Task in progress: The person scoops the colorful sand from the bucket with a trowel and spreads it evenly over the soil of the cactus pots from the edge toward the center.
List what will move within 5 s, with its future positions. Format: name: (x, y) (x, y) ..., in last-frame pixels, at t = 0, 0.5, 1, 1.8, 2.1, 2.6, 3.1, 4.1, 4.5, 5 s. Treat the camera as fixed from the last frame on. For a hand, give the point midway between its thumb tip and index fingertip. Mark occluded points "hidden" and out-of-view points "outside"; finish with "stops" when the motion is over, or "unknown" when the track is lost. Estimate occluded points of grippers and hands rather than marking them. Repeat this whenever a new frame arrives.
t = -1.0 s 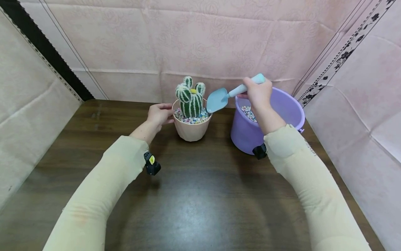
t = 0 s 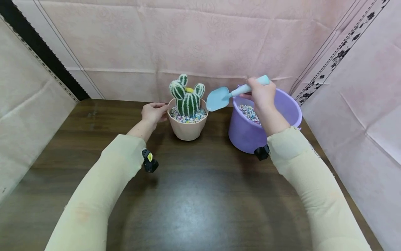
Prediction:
light blue trowel: (232, 94) (224, 93) (226, 92) (279, 86) (285, 98) (270, 109) (269, 113) (265, 104) (266, 103) (268, 102)
left hand: (166, 105) (166, 105) (166, 104) (214, 106) (229, 103) (234, 100) stops
right hand: (247, 81) (236, 82) (240, 80) (299, 75) (297, 87) (275, 100) (277, 100) (282, 93) (285, 92) (289, 94)

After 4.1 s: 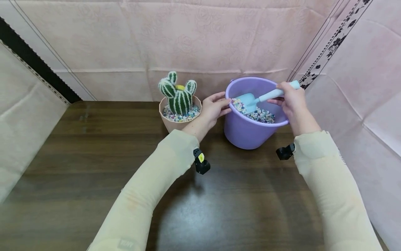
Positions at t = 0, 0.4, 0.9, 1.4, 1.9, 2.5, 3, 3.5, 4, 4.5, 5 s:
light blue trowel: (259, 99) (260, 97) (262, 97) (269, 94) (277, 92) (281, 90) (271, 91) (257, 91) (243, 94) (235, 97) (230, 97)
left hand: (227, 96) (227, 95) (228, 96) (227, 96) (217, 100) (171, 100) (160, 110) (159, 105) (159, 106) (158, 104) (159, 108)
right hand: (277, 86) (279, 86) (283, 87) (292, 87) (302, 85) (305, 84) (296, 86) (280, 85) (265, 86) (256, 87) (251, 87)

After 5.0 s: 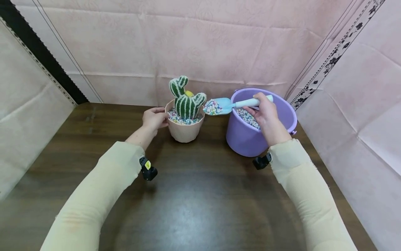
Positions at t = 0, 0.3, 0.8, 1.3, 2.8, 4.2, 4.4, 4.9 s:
light blue trowel: (235, 105) (234, 105) (231, 104) (227, 103) (226, 99) (221, 95) (220, 95) (244, 89)
left hand: (166, 112) (166, 112) (166, 112) (166, 111) (166, 111) (165, 110) (165, 110) (171, 101)
right hand: (254, 97) (253, 96) (249, 94) (244, 91) (242, 86) (232, 83) (231, 83) (263, 78)

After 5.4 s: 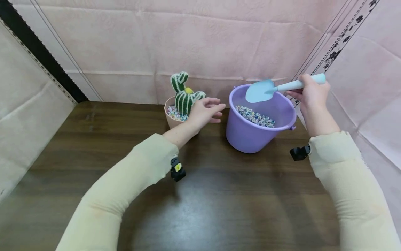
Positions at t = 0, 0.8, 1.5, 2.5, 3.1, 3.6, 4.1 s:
light blue trowel: (278, 88) (266, 112) (265, 112) (262, 105) (269, 100) (277, 99) (278, 97)
left hand: (221, 102) (231, 100) (231, 100) (231, 100) (227, 102) (195, 102) (160, 107)
right hand: (299, 79) (271, 101) (275, 99) (282, 94) (290, 93) (298, 92) (300, 91)

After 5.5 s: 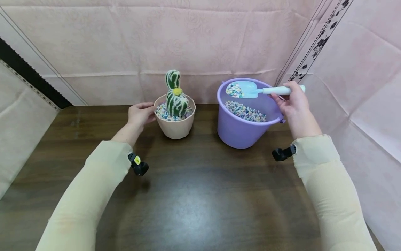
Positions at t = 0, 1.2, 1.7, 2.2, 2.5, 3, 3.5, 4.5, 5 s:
light blue trowel: (261, 91) (224, 93) (219, 94) (216, 94) (216, 94) (213, 89) (209, 88) (209, 86) (226, 82)
right hand: (282, 84) (243, 82) (235, 82) (231, 80) (230, 78) (226, 78) (219, 77) (218, 74) (243, 69)

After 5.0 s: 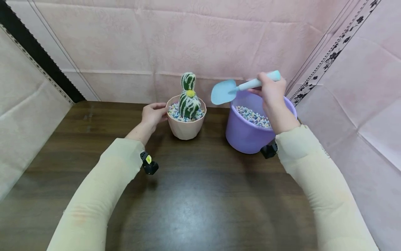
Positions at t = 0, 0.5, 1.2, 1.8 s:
light blue trowel: (240, 87) (275, 87) (271, 111) (269, 112)
right hand: (258, 76) (297, 76) (279, 98) (278, 101)

